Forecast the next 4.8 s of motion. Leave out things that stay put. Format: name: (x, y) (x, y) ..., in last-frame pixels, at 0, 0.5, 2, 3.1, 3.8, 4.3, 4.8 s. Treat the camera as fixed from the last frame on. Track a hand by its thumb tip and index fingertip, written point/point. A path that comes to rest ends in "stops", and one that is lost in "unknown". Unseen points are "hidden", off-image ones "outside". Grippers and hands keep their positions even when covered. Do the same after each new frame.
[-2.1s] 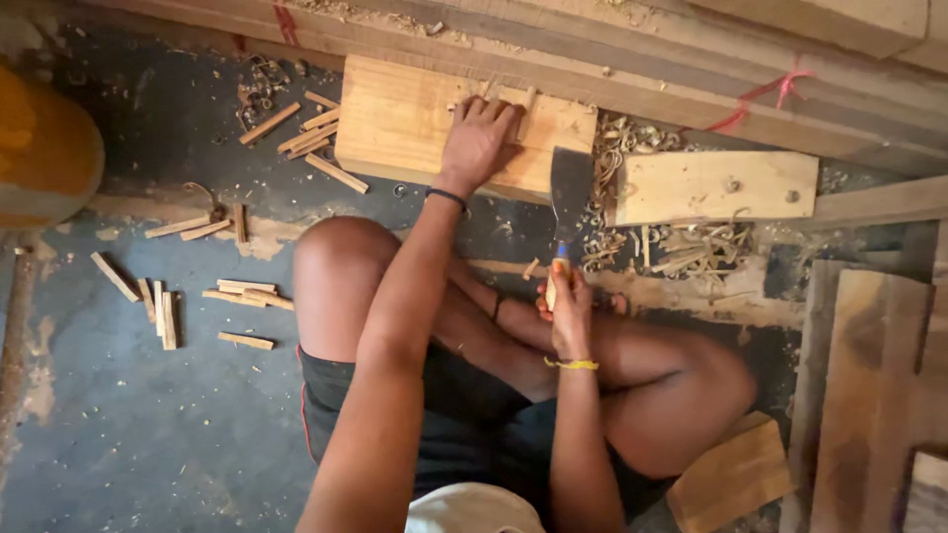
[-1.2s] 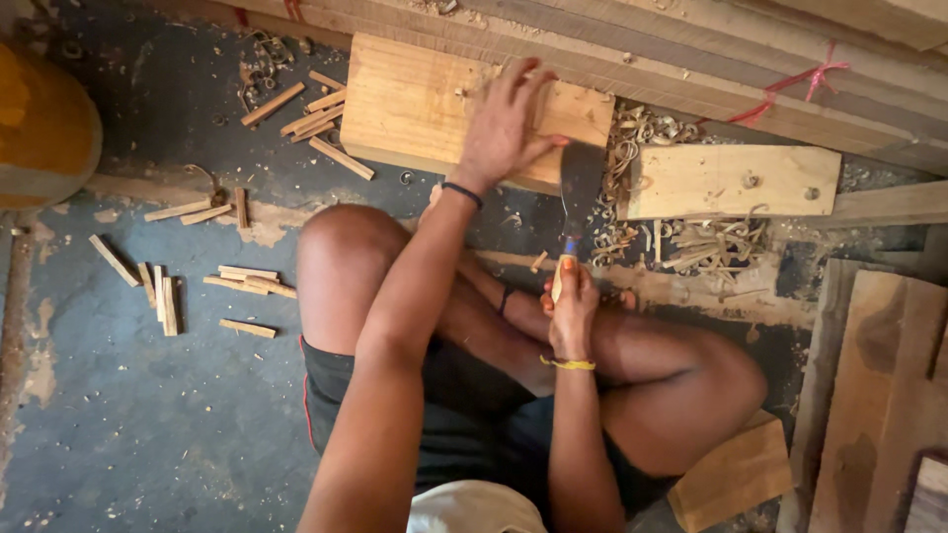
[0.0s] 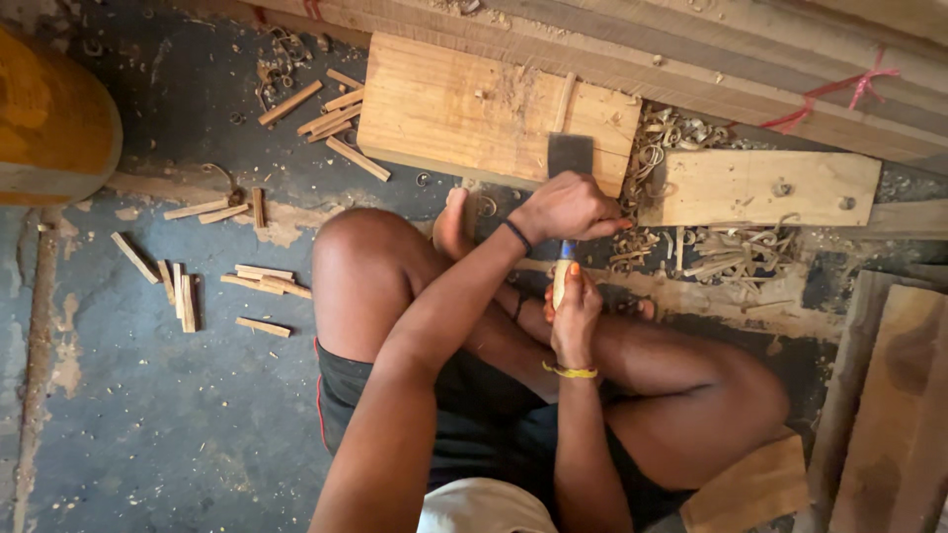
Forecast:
wide-blade chisel with yellow and blue handle: (567, 222) (564, 220) (581, 225) (574, 219) (574, 203) (581, 185) (583, 172)
left hand: (627, 226)/(597, 221) (621, 218)/(586, 213) (632, 227)/(618, 216) (625, 211)/(597, 206) (624, 201)/(607, 195) (629, 183)/(633, 183) (633, 164)/(618, 164)
right hand: (579, 264)/(555, 273) (564, 259)/(549, 274) (591, 265)/(575, 275) (569, 258)/(558, 272) (566, 245)/(555, 264) (569, 229)/(562, 249) (572, 211)/(561, 237)

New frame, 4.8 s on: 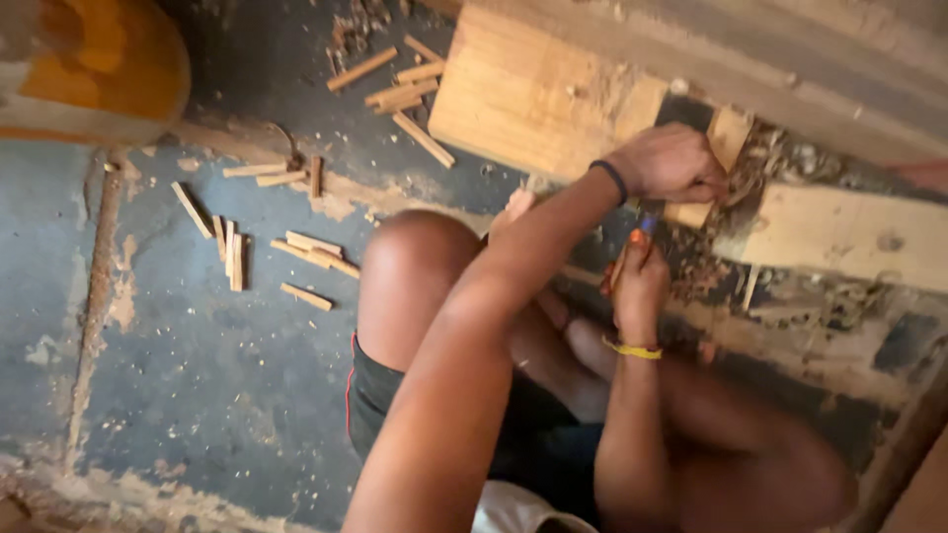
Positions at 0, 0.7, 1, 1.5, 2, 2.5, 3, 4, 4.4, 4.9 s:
wide-blade chisel with yellow and blue handle: (658, 192) (664, 190) (668, 239) (664, 237) (658, 245) (665, 257) (650, 250) (643, 240) (644, 232) (656, 230)
thin wooden stick: (661, 112) (661, 112) (661, 112) (658, 128) (666, 131) (705, 113) stops
left hand: (718, 193)/(699, 189) (716, 229)/(693, 216) (649, 198)/(659, 163) (636, 167)/(647, 130) (643, 166)/(655, 131) (689, 195)/(704, 122) (717, 274)/(687, 253) (709, 240)/(673, 228) (703, 235)/(696, 228) (710, 217)/(694, 211)
right hand: (638, 234)/(620, 259) (666, 231)/(632, 243) (657, 274)/(632, 284) (651, 280)/(635, 286) (645, 286)/(623, 293) (661, 302)/(630, 310) (654, 300)/(619, 310) (645, 284)/(609, 296) (640, 276)/(607, 292) (657, 249)/(621, 272)

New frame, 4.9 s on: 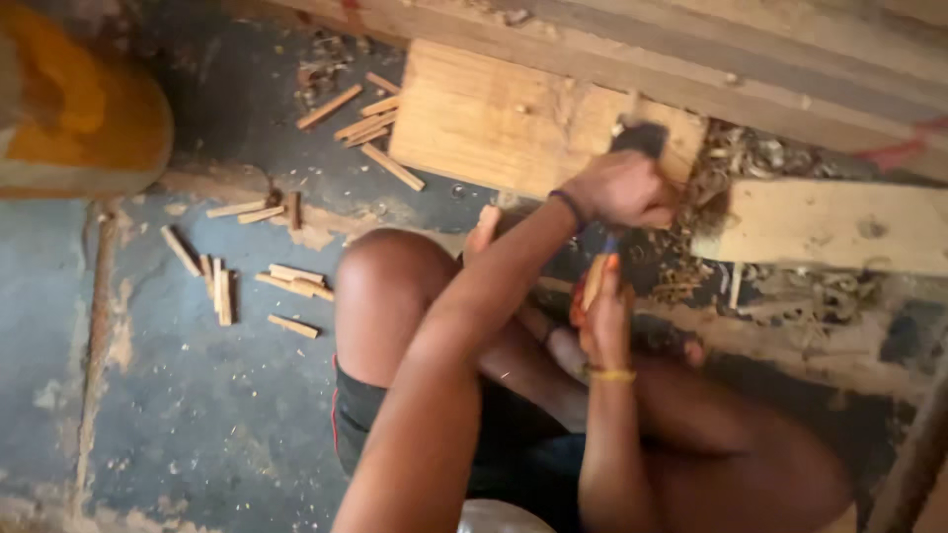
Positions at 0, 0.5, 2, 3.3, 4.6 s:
wide-blade chisel with yellow and blue handle: (619, 219) (619, 178) (614, 231) (607, 199) (608, 234)
thin wooden stick: (630, 114) (630, 114) (630, 114) (630, 114) (588, 116)
left hand: (670, 202)/(655, 197) (682, 179)/(666, 170) (673, 230)/(669, 222) (668, 184)/(649, 184) (586, 152)/(588, 116)
right hand: (621, 239)/(591, 264) (625, 225)/(589, 243) (626, 277)/(596, 295) (609, 240)/(578, 265) (614, 277)/(584, 294)

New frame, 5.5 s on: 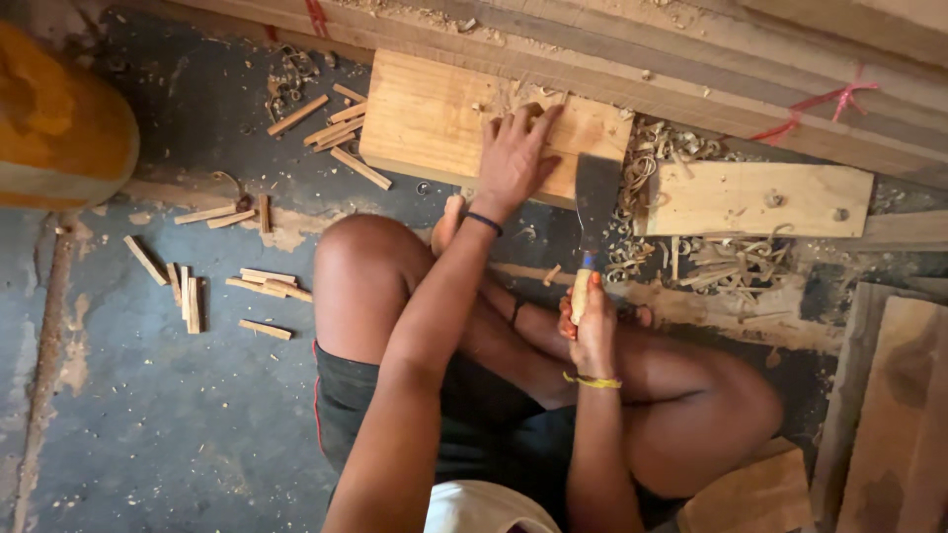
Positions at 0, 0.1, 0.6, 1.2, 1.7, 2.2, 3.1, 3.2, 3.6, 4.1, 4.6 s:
wide-blade chisel with yellow and blue handle: (591, 237) (590, 236) (571, 230) (569, 227) (571, 200) (566, 179) (563, 218) (564, 216) (580, 183) (595, 186) (609, 230)
left hand: (556, 158)/(556, 103) (569, 156)/(561, 100) (621, 218)/(611, 202) (617, 206)/(601, 200) (619, 176)/(606, 169) (613, 159)/(603, 150) (612, 207)/(604, 199) (612, 204)/(607, 197) (626, 168)/(622, 168) (621, 176)/(617, 165) (556, 149)/(555, 123)
right hand: (599, 274)/(572, 292) (598, 274)/(572, 292) (585, 268)/(560, 289) (578, 266)/(552, 286) (575, 236)/(550, 260) (566, 208)/(545, 232) (576, 255)/(552, 273) (577, 251)/(553, 271) (586, 221)/(558, 244) (602, 224)/(568, 239) (613, 273)/(582, 287)

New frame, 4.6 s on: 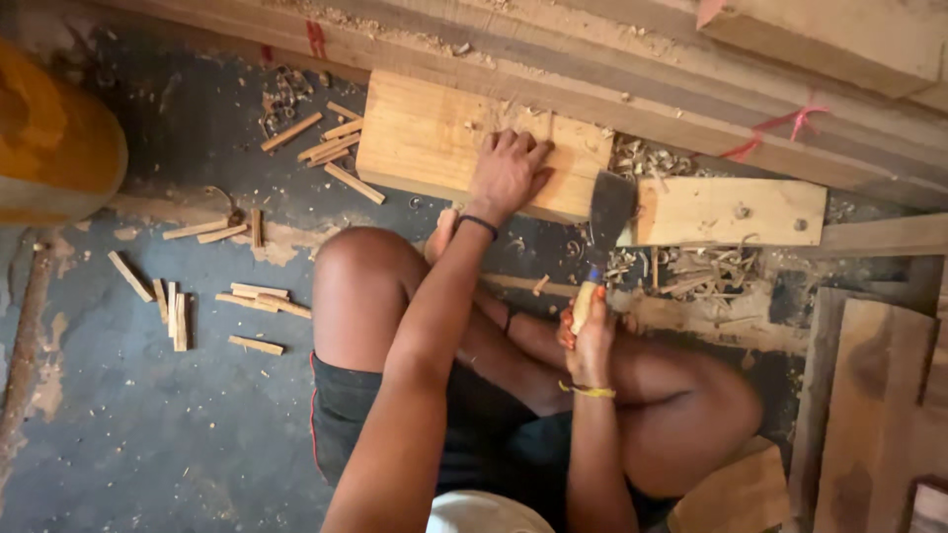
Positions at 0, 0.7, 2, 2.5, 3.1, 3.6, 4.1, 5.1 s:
wide-blade chisel with yellow and blue handle: (601, 252) (591, 243) (556, 240) (558, 210) (616, 200) (573, 233) (574, 229) (583, 238)
thin wooden stick: (548, 138) (538, 136) (550, 137) (550, 137) (550, 137) (527, 155) (587, 192) hidden
left hand: (550, 173)/(549, 148) (548, 166)/(544, 113) (604, 224)/(579, 219) (609, 191)/(586, 188) (572, 203)/(570, 181) (544, 159)/(530, 146) (581, 205)/(588, 195) (444, 336)/(439, 330)
right hand: (606, 293)/(575, 307) (597, 283)/(570, 298) (571, 276)/(546, 296) (567, 239)/(542, 263) (624, 242)/(586, 253) (573, 266)/(550, 286) (573, 258)/(552, 276) (573, 266)/(561, 290)

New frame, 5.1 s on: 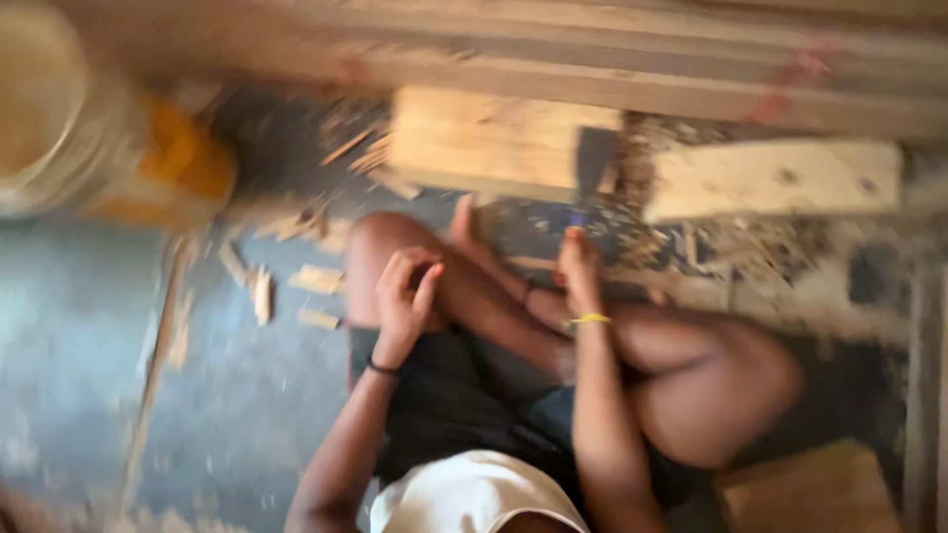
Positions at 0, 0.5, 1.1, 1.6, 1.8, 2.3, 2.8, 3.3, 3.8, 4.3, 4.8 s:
wide-blade chisel with yellow and blue handle: (582, 204) (606, 239) (555, 213) (558, 216) (561, 219) (561, 216) (554, 212) (555, 216) (559, 238) (561, 240) (549, 227)
thin wooden stick: (348, 147) (348, 147) (348, 147) (324, 148) (331, 150) (370, 127) (543, 127) (534, 129) (532, 139) (530, 122) (530, 122)
left hand: (437, 270)/(432, 264) (358, 273)/(352, 269) (272, 223)/(261, 218) (303, 160)/(308, 155) (312, 157)/(316, 158) (358, 143)/(353, 149) (544, 142)/(533, 143) (538, 145)/(512, 135) (523, 170)/(515, 140) (553, 174)/(543, 132) (582, 234)/(565, 234)
right hand: (574, 231)/(566, 256) (587, 266)/(584, 277) (541, 243)/(543, 257) (540, 247)/(540, 262) (537, 247)/(539, 262) (536, 247)/(537, 264) (532, 246)/(532, 259) (539, 252)/(537, 262) (557, 269)/(550, 281) (561, 271)/(550, 285) (560, 264)/(545, 276)

